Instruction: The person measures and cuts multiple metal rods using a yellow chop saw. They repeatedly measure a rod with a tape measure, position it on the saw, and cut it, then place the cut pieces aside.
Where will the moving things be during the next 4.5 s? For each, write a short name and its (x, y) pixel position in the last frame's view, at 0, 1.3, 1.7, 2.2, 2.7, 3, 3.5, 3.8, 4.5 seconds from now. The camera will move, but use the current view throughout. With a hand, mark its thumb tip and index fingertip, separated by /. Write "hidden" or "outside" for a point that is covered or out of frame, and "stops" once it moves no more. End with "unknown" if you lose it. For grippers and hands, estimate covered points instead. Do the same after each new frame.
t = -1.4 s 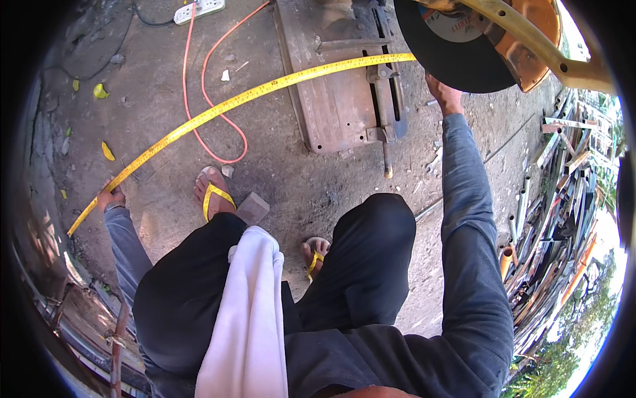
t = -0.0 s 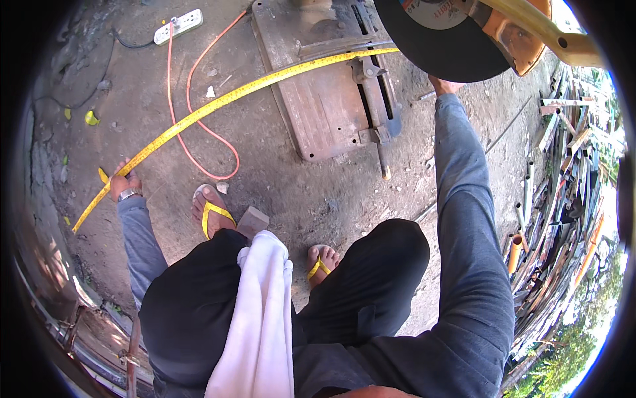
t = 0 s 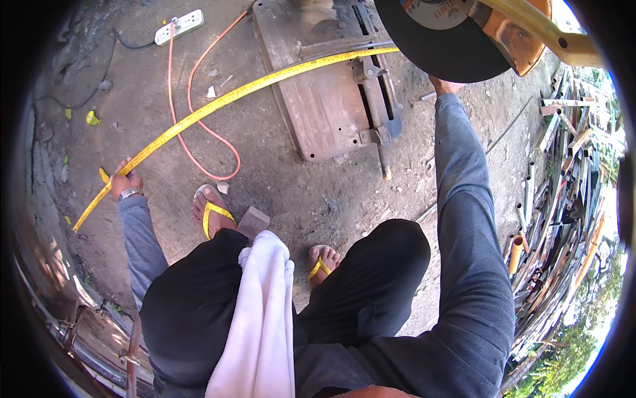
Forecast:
yellow tape measure: (248, 88) (257, 78) (255, 78) (253, 78) (268, 79) (273, 84) (272, 142) (315, 139) (406, 213)
left hand: (113, 173)/(119, 164) (121, 150)/(125, 143) (129, 146)/(122, 147) (125, 150)/(124, 147) (130, 152)/(137, 143) (119, 171)/(130, 166) (54, 191)/(63, 182) unknown
right hand: (430, 60)/(442, 55) (451, 68)/(455, 68) (453, 68)/(457, 67) (451, 66)/(455, 65) (464, 68)/(466, 66) (470, 67)/(472, 66) (444, 154)/(445, 144) (437, 199)/(441, 172) (403, 206)/(420, 202)

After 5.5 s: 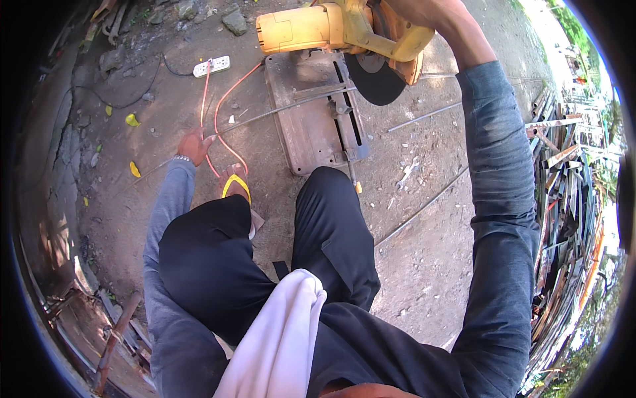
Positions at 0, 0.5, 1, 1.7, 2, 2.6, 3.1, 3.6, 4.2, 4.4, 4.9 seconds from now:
yellow chop saw: (363, 35) (342, 34) (340, 63) (336, 60) (334, 62) (330, 65) (331, 66) (340, 73) (335, 75) (339, 76) (334, 54)
thin steel rebar rod: (243, 122) (233, 128) (217, 134) (219, 134) (219, 134) (217, 134) (220, 133) (219, 135) (215, 134) (216, 132) (195, 157)
left hand: (212, 137)/(202, 130) (216, 134)/(209, 137) (216, 132)/(210, 135) (217, 133)/(209, 135) (218, 132)/(211, 134) (216, 132)/(210, 134) (216, 133)/(210, 136) (215, 135)/(209, 138) (215, 134)/(208, 137) (214, 132)/(207, 136) (192, 156)/(187, 161)
right hand: outside outside/(361, 8) (359, 72)/(365, 94) (361, 77)/(368, 102) (360, 82)/(367, 106) (359, 83)/(364, 107) (357, 90)/(362, 99) (360, 97)/(371, 100) (355, 97)/(360, 105) (358, 99)/(363, 109) (351, 25)/(359, 46)

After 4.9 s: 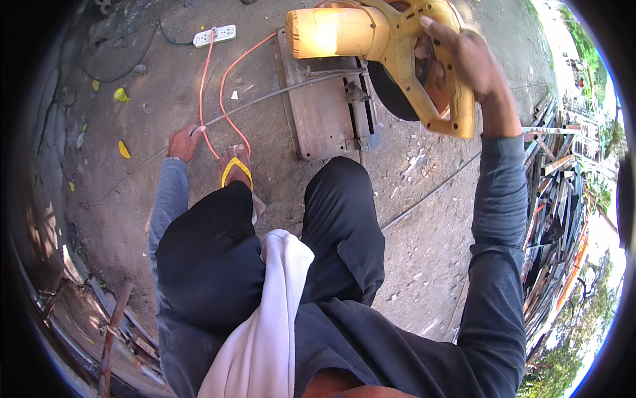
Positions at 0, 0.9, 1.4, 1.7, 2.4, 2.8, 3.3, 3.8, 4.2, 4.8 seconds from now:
yellow chop saw: (393, 45) (413, 45) stops
thin steel rebar rod: (204, 126) (172, 166) (152, 187) (151, 163) (140, 126) (135, 149) (150, 159) (172, 175) (185, 168) (185, 176)
long steel rebar rod: hidden (448, 89) (449, 98) (450, 108) (361, 89) (346, 74) (343, 80) (355, 79) stops
left hand: (203, 127)/(195, 132) (154, 206)/(155, 217) (146, 213)/(152, 226) (150, 182)/(154, 195) (137, 138)/(137, 158) (132, 158)/(134, 178) (146, 169)/(148, 187) (166, 184)/(167, 198) (181, 172)/(177, 184) (180, 184)/(179, 195)
right hand: (426, 22)/(423, 44) (411, 87)/(408, 86) (428, 97)/(424, 95) (432, 114)/(428, 114) (273, 106)/(273, 114) (242, 95)/(243, 101) (193, 150)/(205, 159) (355, 162)/(363, 162) (357, 162)/(364, 164) (385, 169)/(387, 164)

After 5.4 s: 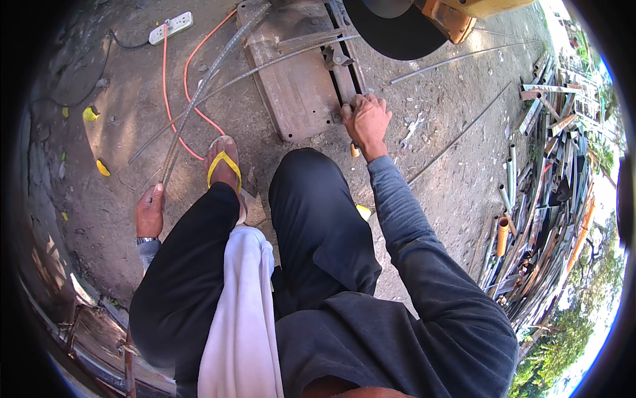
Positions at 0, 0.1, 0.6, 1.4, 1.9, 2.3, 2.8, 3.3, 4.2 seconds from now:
thin steel rebar rod: (164, 177) (165, 177) (162, 170) (170, 145) (159, 148) (171, 148) (178, 142) (197, 125) (185, 129)
long steel rebar rod: (333, 41) (333, 41) (333, 41) (333, 41) (333, 41) (333, 41) (333, 41) (309, 48) (307, 56)
saw vise screw with yellow crank handle: (352, 129) (353, 130) (354, 136) (354, 135) (361, 140) (358, 142) (348, 130) (346, 136) (350, 137)
left hand: (159, 184)/(163, 199) (159, 186)/(163, 200) (159, 178)/(160, 192) (165, 151)/(159, 159) (158, 152)/(152, 161) (165, 155)/(158, 165) (192, 137)/(189, 138) (229, 102)/(229, 97) (174, 137)/(178, 124)
right hand: (347, 108)/(356, 106) (354, 115)/(363, 112) (353, 153)/(361, 153) (353, 154)/(360, 155) (361, 166)/(362, 169) (357, 166)/(360, 167) (373, 147)/(376, 145) (384, 155)/(383, 154) (386, 158)/(385, 159)

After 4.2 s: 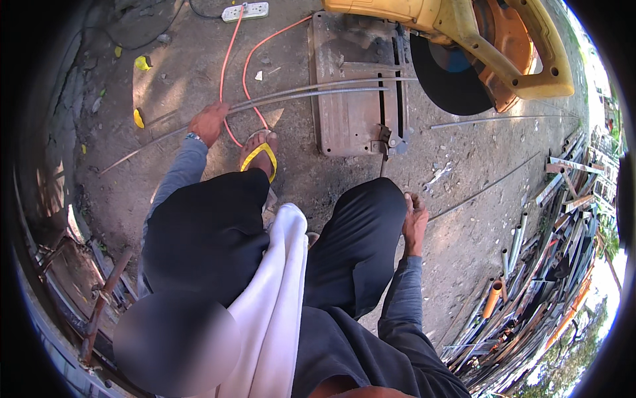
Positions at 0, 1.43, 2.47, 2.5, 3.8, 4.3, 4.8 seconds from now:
thin steel rebar rod: (231, 111) (238, 105) (242, 100) (241, 100) (258, 93) (248, 93) (249, 90)
long steel rebar rod: (363, 81) (336, 79) (341, 78) (341, 78) (363, 78) (359, 75) (359, 72)
left hand: (218, 116)/(225, 105) (246, 110)/(248, 85) (256, 102)/(253, 87) (256, 102)/(253, 86) (264, 93)/(263, 87) (249, 98)/(243, 91) (249, 91)/(239, 92)
right hand: (408, 195)/(407, 196) (406, 192)/(402, 190) (409, 201)/(401, 200) (409, 201)/(401, 200) (398, 194)/(390, 194) (454, 172)/(450, 168) outside/(523, 13)

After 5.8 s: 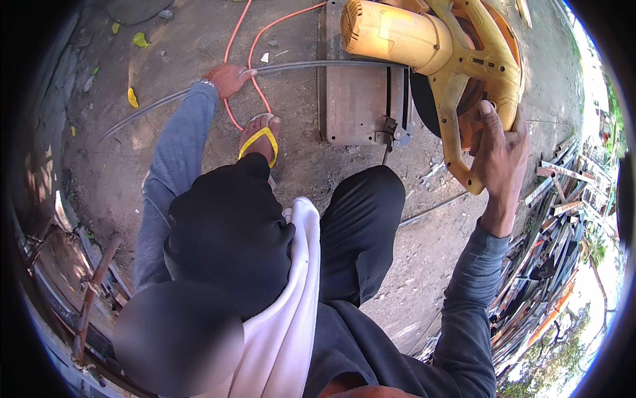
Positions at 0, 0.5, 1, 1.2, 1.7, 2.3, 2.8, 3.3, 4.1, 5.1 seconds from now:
yellow chop saw: (455, 60) (451, 57) (460, 55) (449, 57) (451, 60) (455, 61) (442, 65) (415, 56) (409, 58) (423, 67)
thin steel rebar rod: (248, 73) (250, 76) (247, 72) (236, 79) (251, 73) (237, 73) (234, 73) (237, 73) (234, 71) (216, 85)
long steel rebar rod: (353, 63) (343, 63) (334, 60) (320, 65) (352, 63) (344, 65) (327, 64) (299, 65) (297, 63) (314, 69)
left hand: (254, 72)/(243, 76) (257, 72)/(244, 78) (264, 69)/(254, 71) (260, 75)/(251, 75) (253, 71)/(243, 73) (236, 78)/(223, 72) (236, 77)/(220, 75) (230, 78)/(221, 73) (227, 77)/(218, 71) (219, 87)/(206, 88)
right hand: (484, 102)/(487, 104) (489, 101)/(483, 107) (499, 103)/(482, 103) (493, 95)/(480, 103) (491, 93)/(479, 109) (486, 98)/(476, 115) (476, 108)/(466, 126) (469, 106)/(463, 116) (464, 109)/(461, 122) (458, 119)/(452, 122)

